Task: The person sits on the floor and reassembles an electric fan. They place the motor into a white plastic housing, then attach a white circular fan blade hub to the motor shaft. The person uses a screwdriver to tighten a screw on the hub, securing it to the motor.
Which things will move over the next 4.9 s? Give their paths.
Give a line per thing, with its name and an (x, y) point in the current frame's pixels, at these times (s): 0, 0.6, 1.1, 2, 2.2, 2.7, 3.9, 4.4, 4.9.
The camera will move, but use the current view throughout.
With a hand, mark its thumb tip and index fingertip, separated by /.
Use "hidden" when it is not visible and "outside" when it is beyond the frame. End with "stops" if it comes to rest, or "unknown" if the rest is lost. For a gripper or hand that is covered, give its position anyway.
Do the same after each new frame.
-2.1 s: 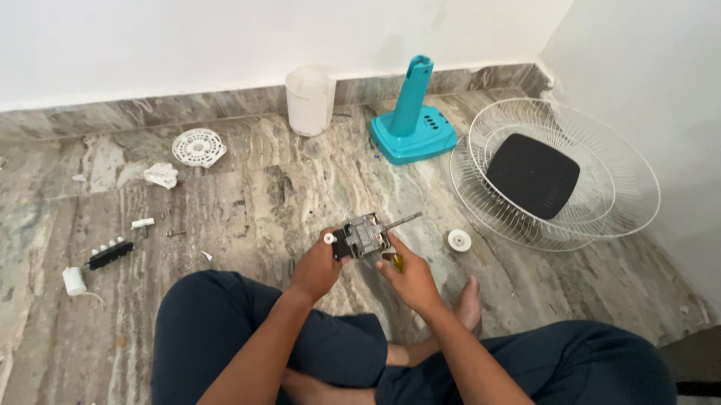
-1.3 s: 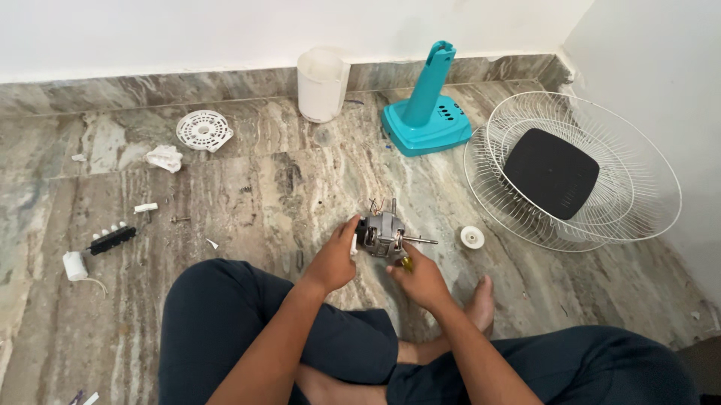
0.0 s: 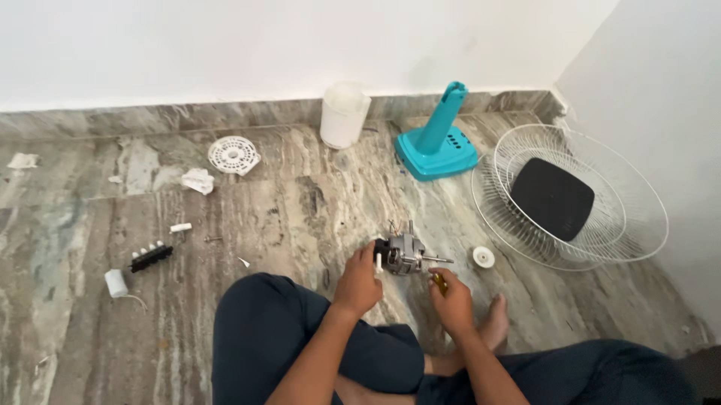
yellow-handled screwdriver: (440, 282) (449, 272) (451, 275) (437, 281) (432, 286) (432, 298) stops
white round perforated motor cover: (233, 155) (233, 155) (233, 155) (233, 155) (233, 155) (233, 155) (257, 142) (361, 128) (439, 168)
left hand: (374, 281)/(370, 244) (369, 274)/(367, 242) (367, 275)/(367, 244) (367, 271)/(369, 241) (362, 264)/(359, 237) (255, 194)/(242, 169) (263, 151)/(233, 125) (357, 157)/(329, 107) (418, 180)/(411, 145)
right hand: (432, 283)/(433, 272) (438, 268)/(436, 262) (440, 271)/(439, 265) (430, 283)/(426, 269) (433, 291)/(430, 276) (371, 195)/(370, 184) (270, 150)/(285, 149) (376, 138)/(379, 134) (459, 178)/(457, 174)

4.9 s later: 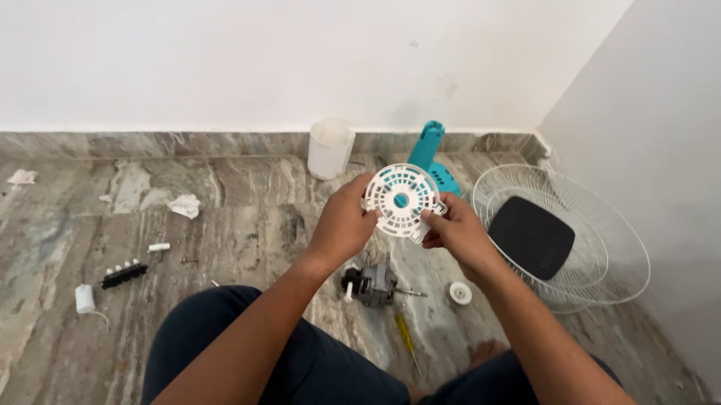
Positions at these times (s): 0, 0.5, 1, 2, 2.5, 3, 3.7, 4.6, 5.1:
metal fan motor with shaft: (374, 283) (374, 283) (374, 283) (374, 283) (374, 283) (380, 283) (346, 278) (329, 236) (411, 222)
white round perforated motor cover: (402, 200) (435, 225) (292, 199) (239, 190) stops
white cup-shaped motor housing: (330, 149) (330, 149) (330, 149) (351, 144) (425, 218) (426, 235) (406, 230) (389, 246) hidden
left hand: (380, 211)/(375, 177) (366, 245)/(359, 220) (274, 207)/(267, 197) (278, 167)/(263, 143) (374, 253)/(365, 217) (379, 301)/(384, 260) (353, 298)/(340, 257) (341, 248)/(313, 215) (418, 239)/(391, 197)
right hand: (424, 211)/(423, 208) (455, 238)/(453, 233) (321, 203)/(324, 201) (349, 161)/(351, 157) (431, 242)/(431, 235) (438, 255)/(437, 246) (416, 250)/(413, 242) (410, 251)/(407, 234) (388, 237)/(430, 198)

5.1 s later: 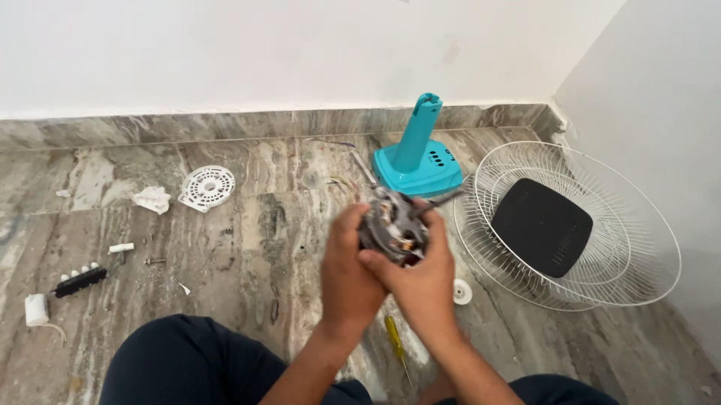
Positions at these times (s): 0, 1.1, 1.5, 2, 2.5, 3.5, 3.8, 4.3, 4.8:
metal fan motor with shaft: (393, 228) (444, 234) (431, 235) (394, 228) (410, 226) (395, 235) (395, 237) (392, 237) (392, 243)
white cup-shaped motor housing: hidden (379, 246) (359, 229) hidden hidden (370, 247) (370, 251) (372, 248) (375, 247)
left hand: (400, 252)/(364, 205) (373, 272)/(354, 228) (413, 292)/(383, 223) (384, 257)/(372, 221) (395, 251)/(374, 201) (380, 276)/(359, 231) (387, 282)/(362, 235) stops
right hand: (363, 253)/(414, 200) (438, 232)/(459, 203) (438, 221)/(453, 213) (396, 265)/(419, 198) (401, 257)/(430, 202) (380, 259)/(404, 223) (382, 257)/(403, 226) (382, 255)/(401, 228) (390, 234)/(399, 236)

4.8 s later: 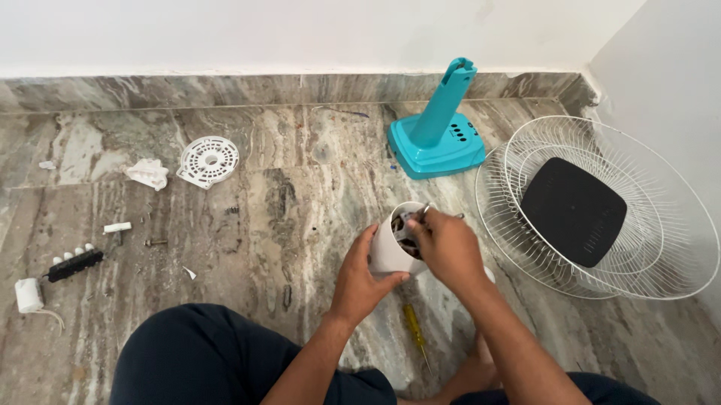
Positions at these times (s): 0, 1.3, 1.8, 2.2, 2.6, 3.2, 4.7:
metal fan motor with shaft: (410, 231) (415, 233) (396, 257) (391, 273) (389, 264) (385, 251) (381, 241)
white cup-shaped motor housing: (399, 242) (402, 250) (394, 256) (387, 248) stops
left hand: (406, 275)/(375, 223) (410, 281)/(382, 232) (413, 292)/(376, 215) (403, 260)/(404, 232) (387, 242)/(390, 227) (383, 246)/(369, 208) (276, 222)/(253, 192)
right hand: (409, 223)/(419, 224) (425, 212)/(429, 218) (397, 241)/(409, 247) (401, 261)/(398, 255) (438, 236)/(441, 221) (471, 251)/(478, 234) (355, 255)/(349, 245)

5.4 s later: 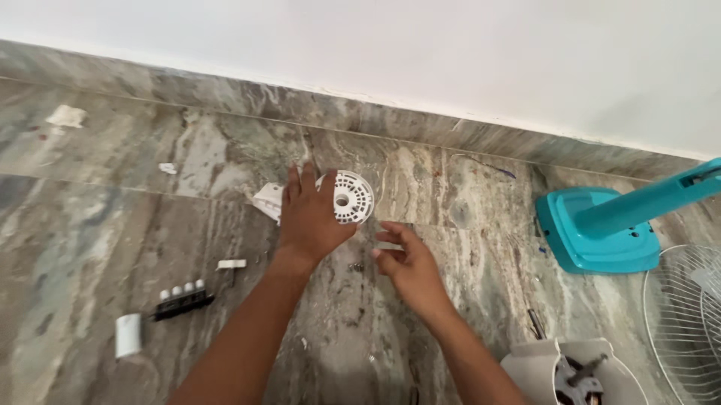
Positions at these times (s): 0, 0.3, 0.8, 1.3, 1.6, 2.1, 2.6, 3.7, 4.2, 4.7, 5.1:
metal fan motor with shaft: (579, 384) (579, 384) (579, 384) (579, 384) (579, 384) (579, 384) (579, 384) (579, 384) (579, 384) outside outside
white round perforated motor cover: (345, 199) (348, 199) (530, 235) outside outside (637, 336) (625, 363) (627, 377) (634, 381) (628, 391) (631, 404)
white cup-shaped motor housing: (563, 373) (563, 373) (563, 373) (563, 373) (563, 373) (615, 404) outside outside stops
left hand: (352, 227)/(330, 173) (351, 220)/(332, 166) (517, 243)/(509, 225) (680, 340)/(665, 307) (611, 285)/(632, 329) (612, 386)/(566, 318) (622, 399)/(611, 352) outside/(599, 347) outside/(592, 350) outside/(555, 324) (590, 388)/(535, 317)
right hand: (378, 252)/(382, 224) (372, 252)/(379, 221) (638, 298)/(651, 246) outside outside (677, 343)/(666, 294) (644, 362)/(621, 314) outside/(619, 341) (630, 374)/(623, 354) (633, 389)/(621, 371) (630, 396)/(617, 377)

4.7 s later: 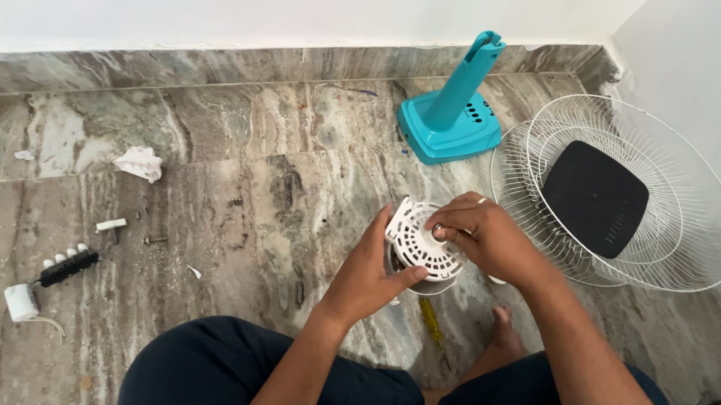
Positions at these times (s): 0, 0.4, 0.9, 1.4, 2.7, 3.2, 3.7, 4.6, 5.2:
metal fan motor with shaft: (401, 266) (401, 271) (400, 279) (400, 286) (404, 287) (404, 287) (404, 287) (404, 287) hidden
white round perforated motor cover: (427, 239) (430, 247) (423, 251) (400, 237) (405, 233) (403, 231) (402, 231) (398, 228) (404, 239)
left hand: (425, 272)/(387, 208) (404, 246)/(370, 207) (425, 263)/(405, 213) (400, 236)/(373, 207) (410, 244)/(372, 179) (414, 242)/(372, 176) (411, 237)/(353, 175) (376, 217)/(348, 186) (377, 217)/(360, 192)
right hand: (435, 237)/(429, 227) (433, 242)/(427, 233) (432, 250)/(422, 238) (415, 237)/(406, 226) (403, 241)/(429, 183) (403, 231)/(428, 196) (402, 229)/(423, 202) (416, 216)/(417, 204) (427, 212)/(425, 212)

